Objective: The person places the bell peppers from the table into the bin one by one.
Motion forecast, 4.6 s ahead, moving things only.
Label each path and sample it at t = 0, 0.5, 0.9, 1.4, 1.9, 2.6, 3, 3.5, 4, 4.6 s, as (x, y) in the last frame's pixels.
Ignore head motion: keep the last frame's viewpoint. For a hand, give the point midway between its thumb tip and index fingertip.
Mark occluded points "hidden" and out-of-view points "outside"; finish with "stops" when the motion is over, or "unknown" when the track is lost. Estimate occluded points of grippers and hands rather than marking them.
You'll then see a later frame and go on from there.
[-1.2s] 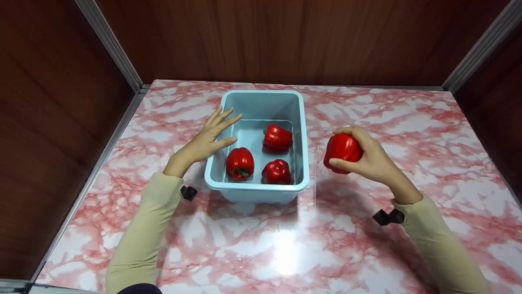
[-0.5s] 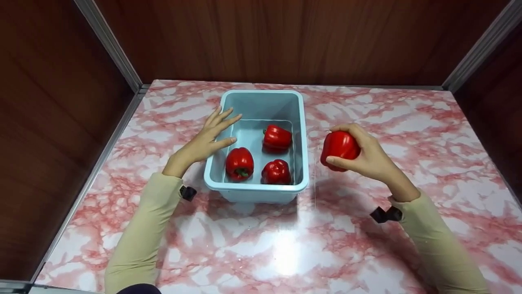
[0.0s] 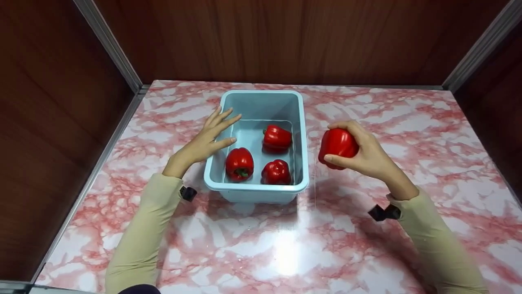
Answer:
red bell pepper: (338, 148) (336, 145) (334, 143) (330, 141) (327, 139) (323, 137) (320, 137) (314, 137) (311, 137) (303, 137)
right hand: (331, 140) (330, 137) (327, 136) (324, 133) (321, 131) (316, 130) (313, 129) (308, 130) (303, 131) (294, 132)

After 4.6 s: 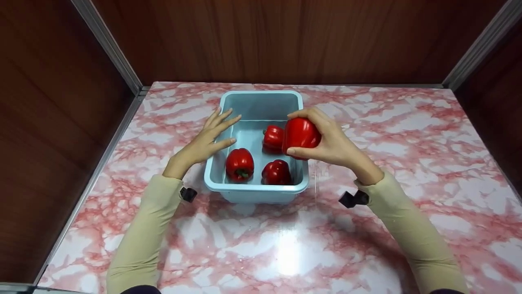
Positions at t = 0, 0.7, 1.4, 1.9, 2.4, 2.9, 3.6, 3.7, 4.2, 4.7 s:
red bell pepper: (302, 137) (294, 133) (291, 132) (288, 130) (286, 128) (283, 129) (270, 148) stops
right hand: (293, 132) (286, 127) (283, 125) (280, 125) (279, 122) (276, 123) (273, 121) (274, 119) (273, 121) (279, 123)

